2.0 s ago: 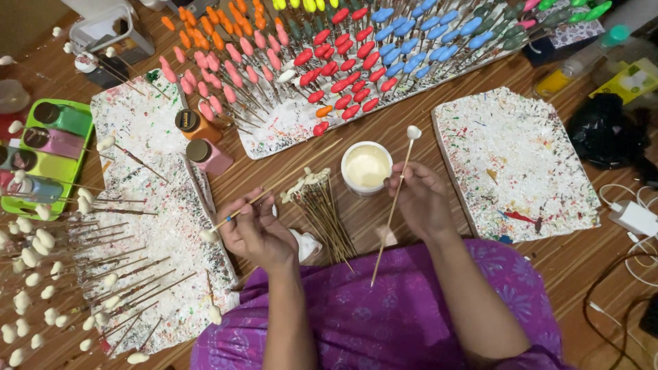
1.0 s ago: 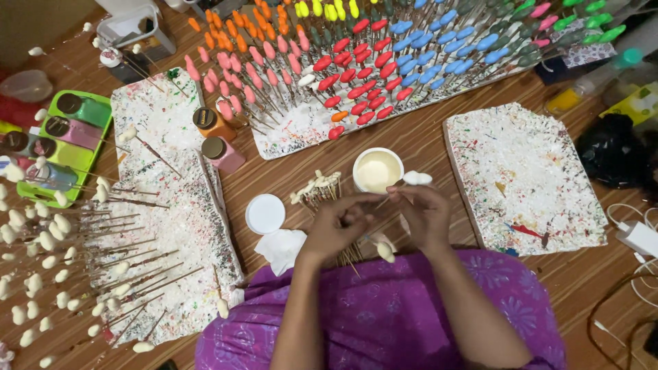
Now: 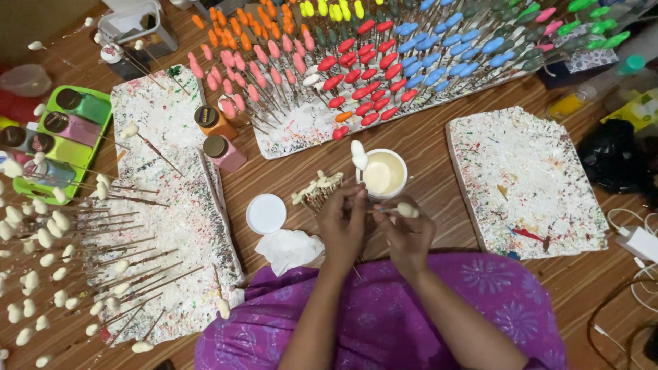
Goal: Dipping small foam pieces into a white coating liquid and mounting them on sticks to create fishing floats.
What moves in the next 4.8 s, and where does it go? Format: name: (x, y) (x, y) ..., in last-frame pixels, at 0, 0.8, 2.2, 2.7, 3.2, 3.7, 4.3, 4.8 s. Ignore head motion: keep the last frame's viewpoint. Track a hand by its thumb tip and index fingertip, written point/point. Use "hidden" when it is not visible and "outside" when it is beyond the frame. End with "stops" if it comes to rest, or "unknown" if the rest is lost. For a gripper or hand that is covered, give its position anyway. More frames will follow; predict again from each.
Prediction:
white foam float on a wooden stick: (359, 175) (285, 130) (313, 112) (315, 113) (316, 103) stops
white foam float on a wooden stick: (387, 211) (385, 194) (373, 200) (372, 198) (376, 197) (394, 184) hidden hidden
left hand: (363, 193)/(362, 190) (311, 140)/(312, 130) (332, 134)/(333, 129) (333, 135)/(334, 136) (306, 147)/(312, 140) (381, 205)/(383, 195) (369, 180)/(371, 186) (376, 170)/(379, 177)
right hand: (370, 212)/(378, 208) (378, 198)/(384, 191) (371, 201)/(376, 197) (369, 200)/(375, 194) (375, 198)/(380, 192) (393, 190)/(397, 185) (396, 203)/(412, 179) (381, 208)/(403, 174)

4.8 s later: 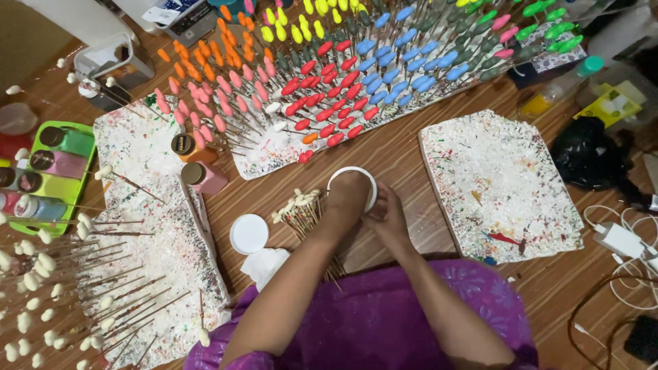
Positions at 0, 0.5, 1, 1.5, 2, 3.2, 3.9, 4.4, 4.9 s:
left hand: (354, 183)/(357, 189) (350, 185)/(353, 190) (323, 218)/(322, 213) (330, 240)/(332, 224) (338, 245)/(344, 224) (335, 241)/(339, 223) stops

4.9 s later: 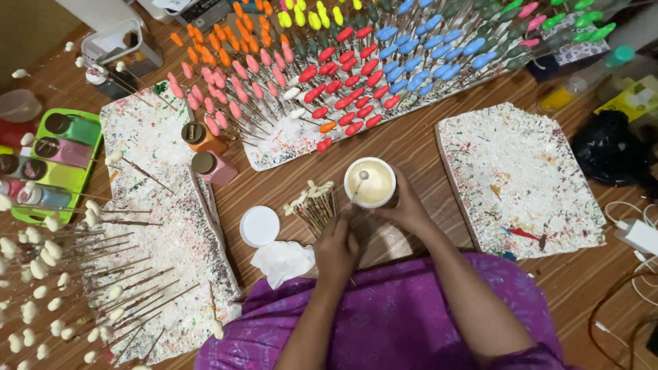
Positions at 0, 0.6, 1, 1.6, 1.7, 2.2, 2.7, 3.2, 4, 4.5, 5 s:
left hand: (347, 231)/(350, 210) (346, 232)/(349, 212) (348, 234)/(352, 215) (351, 239)/(354, 216) (348, 235)/(351, 220) (348, 236)/(351, 218) (349, 234)/(352, 216) (343, 233)/(348, 214) (345, 232)/(345, 221) (351, 237)/(349, 219) (346, 236)/(345, 225)

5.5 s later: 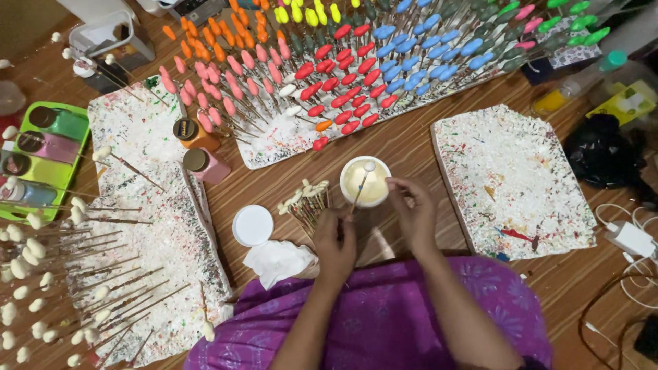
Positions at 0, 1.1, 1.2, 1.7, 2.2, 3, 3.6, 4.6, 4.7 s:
white foam float on a wooden stick: (357, 197) (369, 204) (369, 204) (369, 205) (367, 206) (370, 204) (373, 212) (382, 223) (382, 223)
white foam float on a wooden stick: hidden hidden hidden hidden hidden (304, 213) (284, 194) (335, 199) (334, 200)
left hand: (348, 215)/(350, 217) (330, 212)/(323, 218) (330, 211)/(322, 216) (322, 210)/(321, 211) (309, 212)/(304, 217) (300, 207)/(306, 209) (290, 194)/(297, 186) (340, 206)/(338, 197) (339, 203)/(338, 194)
right hand: (388, 189)/(388, 180) (377, 188)/(379, 183) (376, 188)/(379, 183) (373, 191)/(376, 186) (370, 191)/(374, 187) (373, 190)/(376, 187) (378, 189)/(379, 185) (382, 195)/(382, 189) (382, 196)/(381, 188)

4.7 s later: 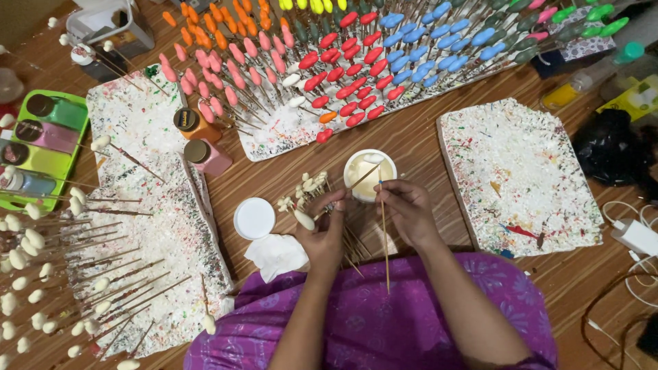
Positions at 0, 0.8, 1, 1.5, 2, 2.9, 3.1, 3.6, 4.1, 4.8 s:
left hand: (341, 201)/(341, 192) (344, 201)/(343, 191) (343, 201)/(342, 191) (346, 202)/(344, 194) (337, 208)/(332, 198) (344, 209)/(341, 202) (343, 210)/(339, 203) (340, 212)/(339, 205) (346, 212)/(343, 205) (335, 212)/(334, 206)

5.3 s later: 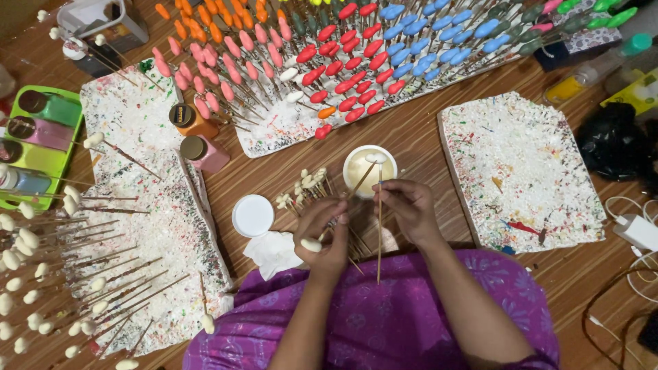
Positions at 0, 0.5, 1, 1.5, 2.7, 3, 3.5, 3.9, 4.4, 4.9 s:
white foam float on a wooden stick: (380, 216) (380, 218) (380, 218) (381, 218) (381, 218) (381, 218) (382, 217) (382, 217) (393, 193) (384, 185)
white foam float on a wooden stick: (342, 203) (369, 213) (369, 212) (367, 211) (366, 210) (369, 210) (369, 210) (369, 209) (303, 224) (288, 215)
left hand: (346, 212)/(343, 206) (372, 222)/(377, 214) (371, 221)/(376, 212) (366, 220)/(371, 215) (365, 220)/(370, 211) (367, 219)/(374, 210) (367, 219)/(373, 210) (368, 218)/(375, 211) (316, 207)/(313, 198) (304, 207)/(302, 195)

